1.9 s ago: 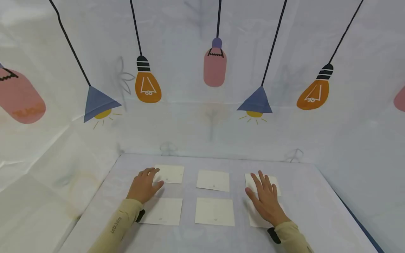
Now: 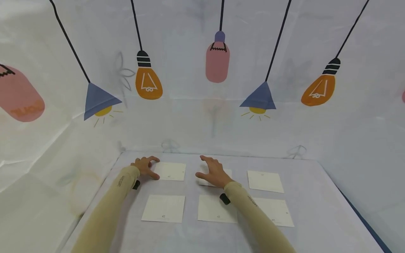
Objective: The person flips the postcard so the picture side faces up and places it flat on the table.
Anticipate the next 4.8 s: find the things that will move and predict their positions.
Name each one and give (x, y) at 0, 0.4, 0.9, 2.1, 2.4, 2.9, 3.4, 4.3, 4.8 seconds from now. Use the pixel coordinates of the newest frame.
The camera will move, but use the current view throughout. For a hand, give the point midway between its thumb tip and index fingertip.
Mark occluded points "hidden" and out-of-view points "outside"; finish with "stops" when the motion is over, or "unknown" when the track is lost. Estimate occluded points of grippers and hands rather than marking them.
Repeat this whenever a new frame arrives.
right hand: (198, 167) (184, 167) (180, 170) (182, 173) (183, 175) (183, 175) (183, 174) (181, 173) (182, 171)

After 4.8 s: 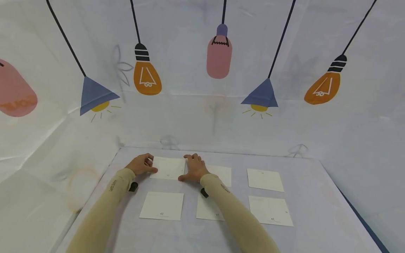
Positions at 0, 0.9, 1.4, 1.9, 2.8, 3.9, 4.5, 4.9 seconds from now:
left hand: (154, 167) (154, 164) (153, 165) (150, 169) (151, 175) (153, 177) (169, 173) (182, 175)
right hand: (181, 169) (181, 165) (182, 162) (179, 165) (177, 176) (179, 178) (189, 176) (206, 176)

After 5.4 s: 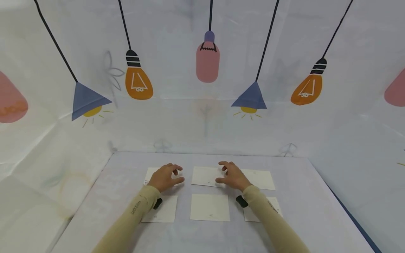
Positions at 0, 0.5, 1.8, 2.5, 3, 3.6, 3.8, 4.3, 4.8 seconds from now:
left hand: (182, 177) (184, 177) (195, 175) (194, 174) (196, 172) (197, 176) (198, 177) (199, 180) (199, 180)
right hand: (218, 175) (221, 177) (221, 175) (222, 176) (222, 174) (221, 174) (221, 175) (221, 180) (221, 184)

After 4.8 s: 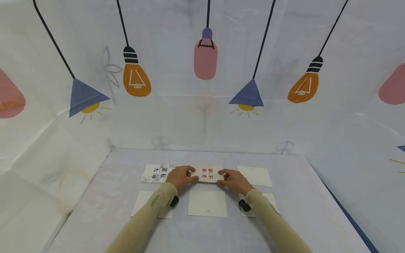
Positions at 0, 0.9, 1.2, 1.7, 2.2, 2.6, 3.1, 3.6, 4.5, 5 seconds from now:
left hand: (197, 177) (197, 178) (197, 179) (202, 174) (216, 174) (230, 175) (241, 173) (242, 173) stops
right hand: (218, 181) (218, 181) (219, 181) (229, 178) (248, 177) (259, 177) (267, 177) (270, 177) (270, 176) (275, 170)

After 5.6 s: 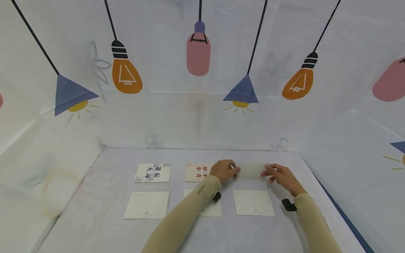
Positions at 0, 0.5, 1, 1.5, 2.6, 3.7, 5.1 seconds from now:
left hand: (240, 171) (244, 171) (243, 174) (243, 178) (235, 175) (189, 184) (132, 205)
right hand: (268, 169) (270, 169) (268, 174) (266, 180) (261, 172) (221, 182) (167, 201)

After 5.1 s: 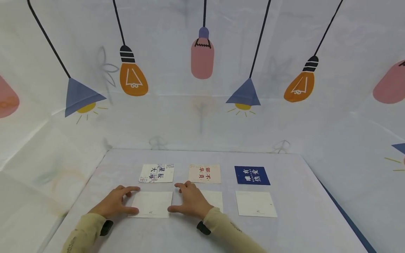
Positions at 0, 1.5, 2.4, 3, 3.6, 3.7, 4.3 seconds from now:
right hand: (171, 200) (166, 203) (164, 200) (162, 201) (161, 200) (161, 201) (160, 209)

